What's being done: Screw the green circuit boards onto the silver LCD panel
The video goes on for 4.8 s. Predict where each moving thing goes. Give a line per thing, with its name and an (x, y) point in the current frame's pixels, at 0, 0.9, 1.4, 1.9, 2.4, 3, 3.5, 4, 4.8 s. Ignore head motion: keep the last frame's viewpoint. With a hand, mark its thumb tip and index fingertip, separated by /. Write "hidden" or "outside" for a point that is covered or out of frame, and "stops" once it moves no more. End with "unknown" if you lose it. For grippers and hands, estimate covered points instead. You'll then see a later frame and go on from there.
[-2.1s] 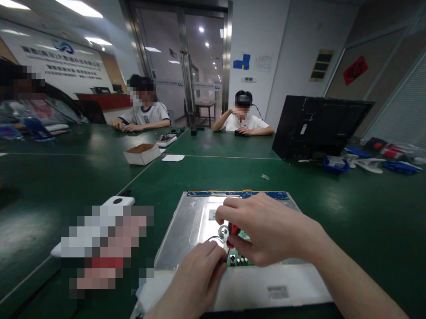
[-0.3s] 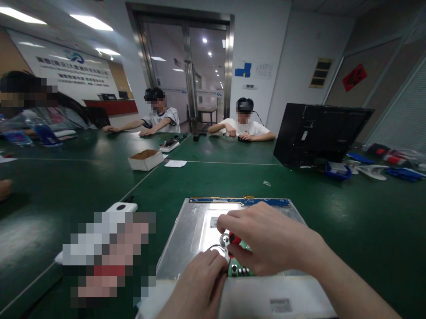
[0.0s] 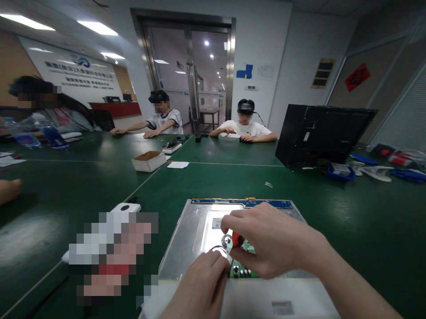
right hand: (236, 253)/(230, 244) (234, 254)/(232, 246) (237, 258)/(227, 243) (239, 254)/(228, 240) (238, 258)/(233, 245) (241, 251)/(228, 241) (242, 256)/(227, 244) (241, 260)/(230, 247) (231, 254)/(230, 241)

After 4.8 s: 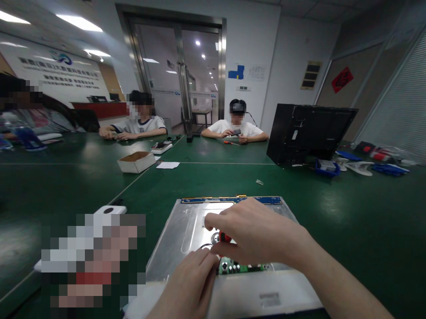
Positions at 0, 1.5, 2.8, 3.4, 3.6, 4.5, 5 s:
orange and black screwdriver: (224, 238) (224, 239) (226, 243) (227, 245) (243, 252) (229, 249) (229, 238)
right hand: (215, 249)/(215, 237) (213, 255)/(217, 240) (221, 255)/(223, 247) (226, 260)/(217, 243) (244, 260)/(237, 243) (222, 257)/(220, 241) (228, 243)/(231, 213)

